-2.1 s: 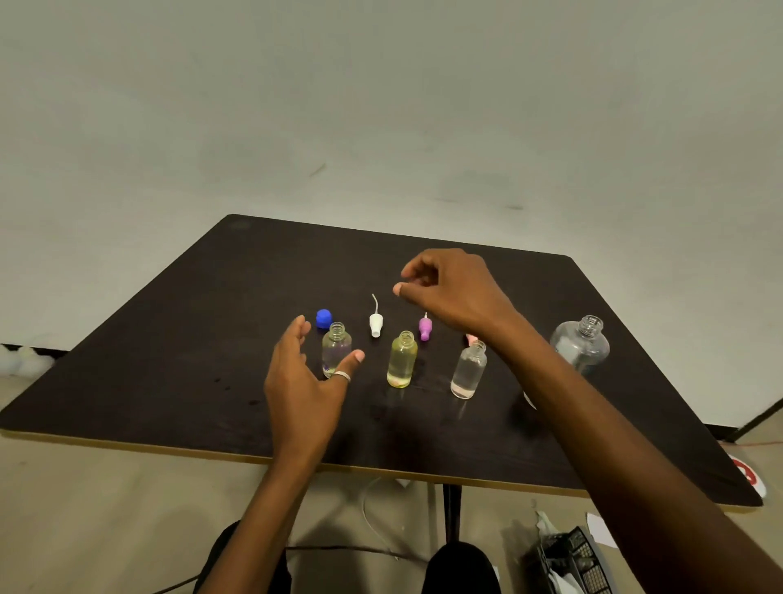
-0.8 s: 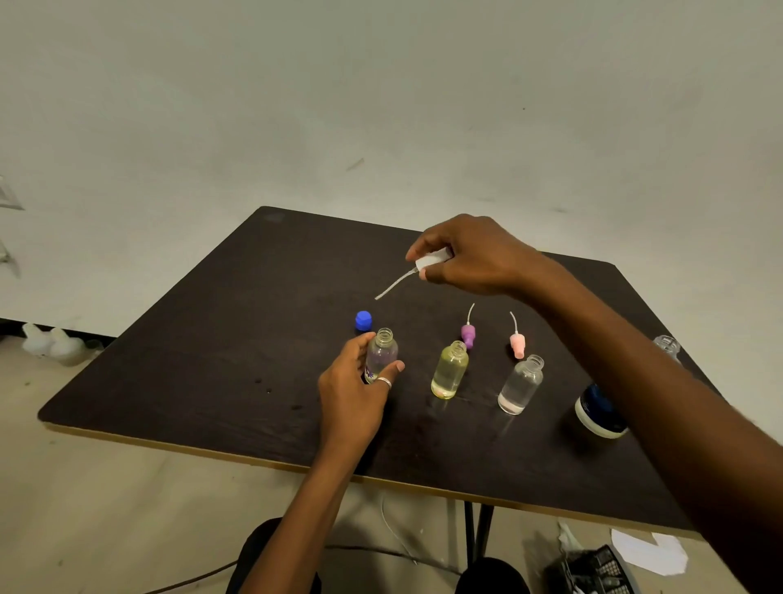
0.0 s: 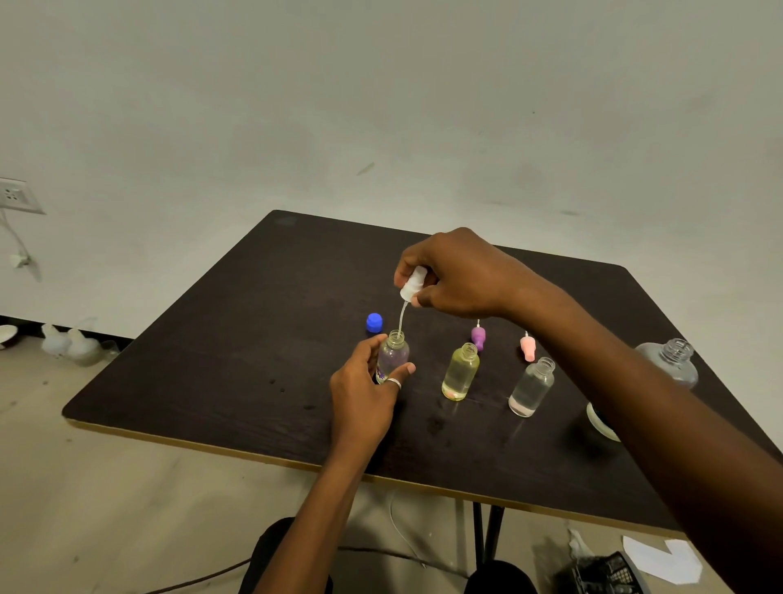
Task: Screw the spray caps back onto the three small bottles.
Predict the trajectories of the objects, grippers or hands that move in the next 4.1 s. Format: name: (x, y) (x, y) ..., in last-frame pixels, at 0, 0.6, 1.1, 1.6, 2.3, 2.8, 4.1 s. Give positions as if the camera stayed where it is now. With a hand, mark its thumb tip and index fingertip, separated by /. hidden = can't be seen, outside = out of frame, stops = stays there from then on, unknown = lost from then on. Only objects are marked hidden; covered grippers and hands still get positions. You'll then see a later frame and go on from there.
white spray cap: (414, 284) (400, 325) (397, 328) (399, 320) (397, 326) (398, 322) hidden
right hand: (415, 299)/(397, 285) (401, 334)/(384, 326) (393, 338)/(386, 324) (366, 321)/(425, 327) (386, 332)/(391, 324) (374, 327)/(403, 320) (390, 311)/(413, 327)

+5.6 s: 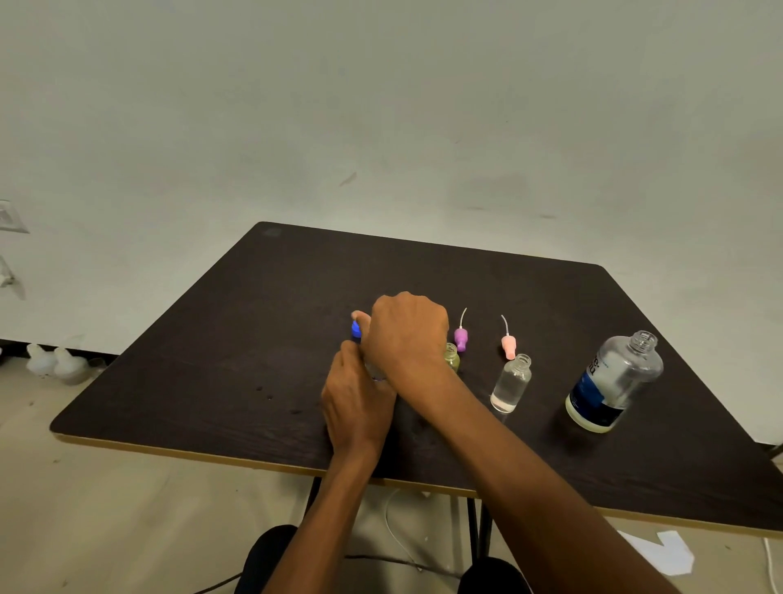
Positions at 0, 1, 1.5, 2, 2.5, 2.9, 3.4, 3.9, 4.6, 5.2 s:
purple spray cap: (461, 338) (462, 340) (463, 320) (464, 294) (459, 304) (438, 340) (437, 349) stops
small yellowish bottle: (450, 360) (450, 360) (442, 368) (429, 374) (430, 375) (429, 376) stops
left hand: (385, 362)/(371, 363) (468, 382)/(426, 339) (460, 380)/(446, 354) (446, 383)/(429, 359) (446, 382)/(430, 359) (447, 384)/(428, 360) (446, 384)/(431, 364) stops
right hand: (359, 310)/(395, 337) (456, 327)/(478, 324) (456, 338)/(462, 334) (460, 301)/(450, 296) (456, 314)/(443, 307) (444, 342)/(423, 338) (439, 351)/(420, 349) (421, 347)/(446, 351) (437, 351)/(421, 350) (416, 345)/(444, 348)

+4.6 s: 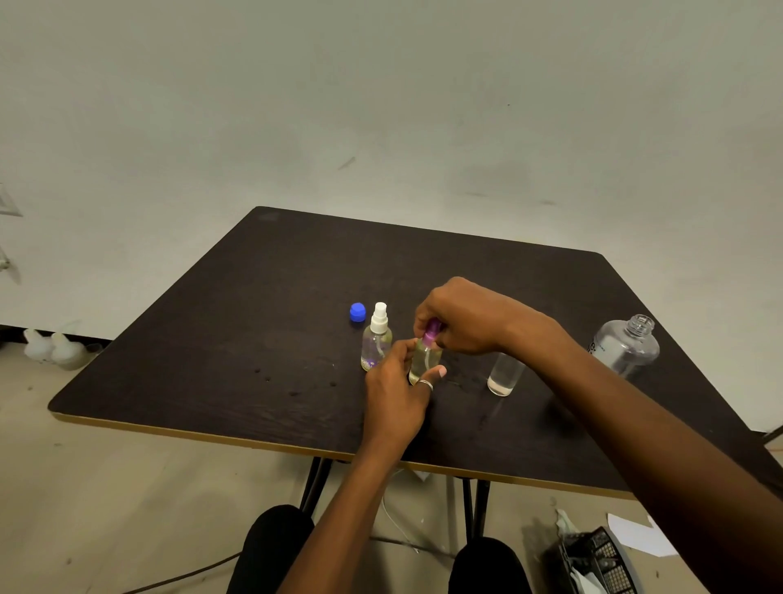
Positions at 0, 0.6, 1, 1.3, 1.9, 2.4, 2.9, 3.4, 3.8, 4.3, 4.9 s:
peach pink spray cap: (510, 330) (510, 330) (510, 330) (510, 330) (510, 330) (510, 330) (510, 330) (508, 334) (498, 325) (539, 273) (515, 312)
left hand: (444, 366)/(430, 345) (443, 367)/(428, 349) (444, 367)/(430, 346) (444, 368)/(428, 347) (429, 379)/(425, 352) (453, 379)/(409, 337) (533, 390)/(487, 336) (509, 385)/(495, 348) (501, 382)/(484, 346) stops
right hand: (434, 333)/(418, 333) (414, 328)/(442, 330) (424, 342)/(425, 332) (423, 338)/(427, 329) (417, 331)/(437, 326) (462, 287)/(491, 310) (519, 302)/(530, 318) (496, 321)/(517, 326) (492, 330)/(501, 323) (529, 293)/(520, 275) (512, 329)/(496, 315)

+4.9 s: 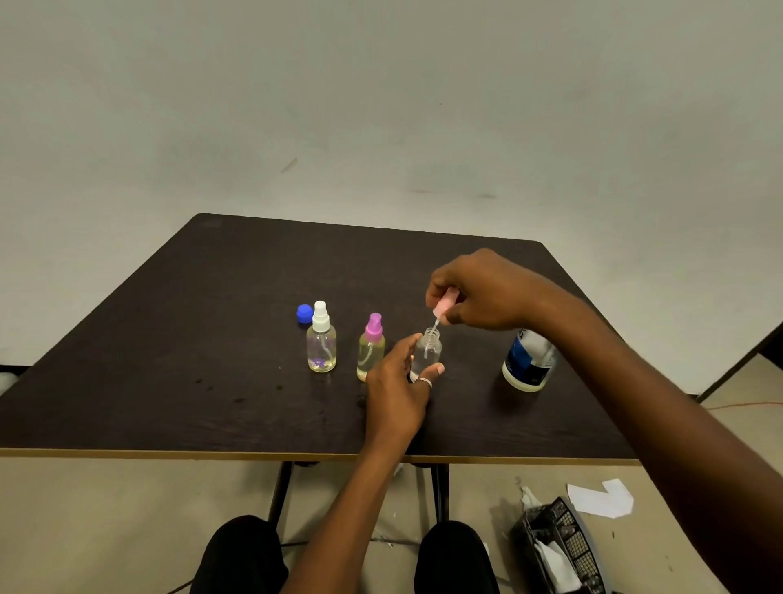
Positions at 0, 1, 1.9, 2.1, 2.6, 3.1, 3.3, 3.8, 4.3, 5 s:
peach pink spray cap: (447, 301) (435, 325) stops
right hand: (445, 317)/(429, 305) (419, 334)/(436, 329) (436, 330)/(419, 328) (423, 327)/(430, 325) (408, 310)/(446, 325) (423, 328)/(436, 330) (406, 321)/(454, 331) (434, 337)/(417, 332) (427, 337)/(423, 334) (427, 335)/(429, 331)

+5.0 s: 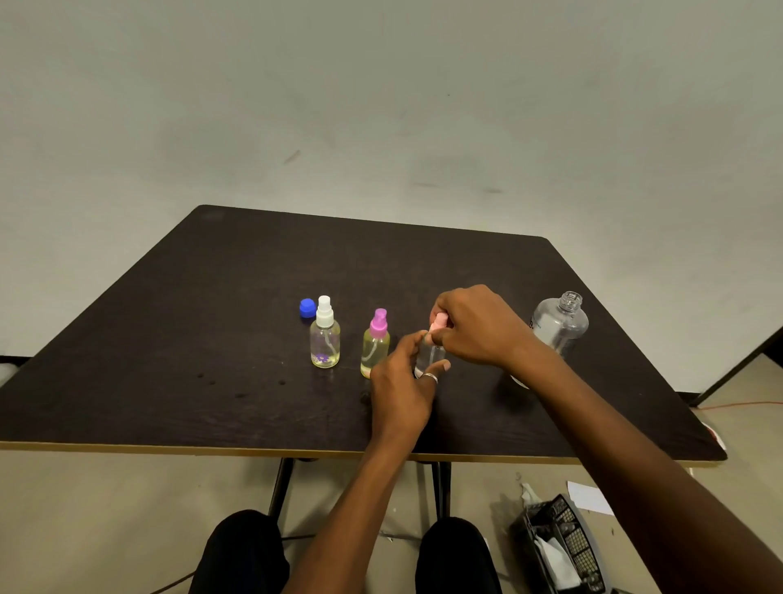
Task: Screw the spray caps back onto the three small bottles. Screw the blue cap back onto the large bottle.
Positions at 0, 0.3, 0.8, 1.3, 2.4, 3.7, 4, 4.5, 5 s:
blue screw cap: (307, 307) (307, 307) (307, 307) (307, 307) (294, 301) (570, 267) (546, 275) (517, 288) (524, 294)
large clear bottle with blue label: (552, 333) (552, 333) (552, 333) (552, 333) (552, 333) (552, 339) (510, 335) (493, 337) (507, 337)
left hand: (446, 363)/(430, 333) (448, 363)/(431, 331) (403, 390)/(392, 368) (349, 386)/(343, 372) (363, 406)/(355, 392) (578, 364)/(534, 319) (535, 359)/(499, 318) (519, 358)/(478, 317) (532, 357)/(491, 314)
right hand: (432, 331)/(434, 327) (430, 331)/(432, 323) (408, 310)/(436, 294) (300, 275)/(297, 271) (301, 306)/(293, 299) (573, 278)/(557, 265) (552, 284)/(533, 271) (523, 300)/(501, 289) (529, 304)/(506, 295)

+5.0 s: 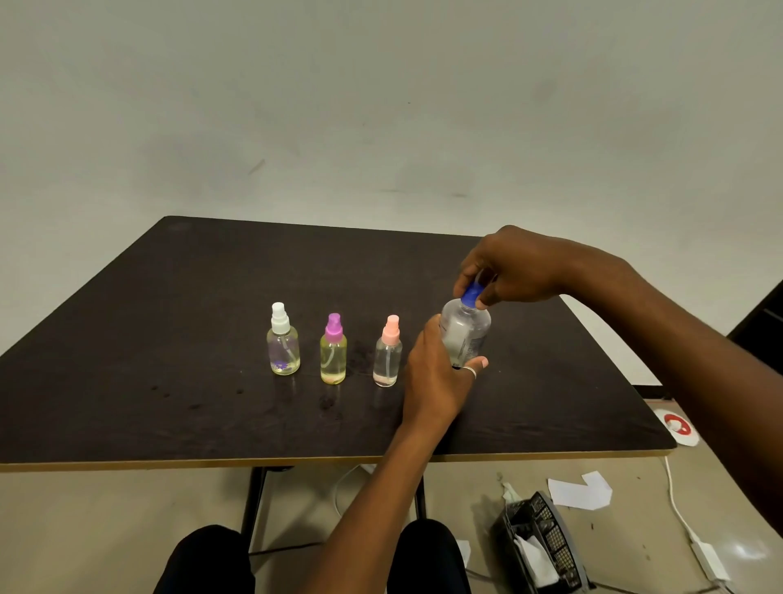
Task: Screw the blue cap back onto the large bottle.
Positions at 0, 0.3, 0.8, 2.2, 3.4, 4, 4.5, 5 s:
right hand: (476, 304)/(455, 295) (470, 303)/(459, 292) (448, 278)/(501, 295) (448, 288)/(502, 298) (449, 291)/(500, 299) (475, 292)/(460, 283) (460, 286)/(472, 298) (462, 278)/(479, 297)

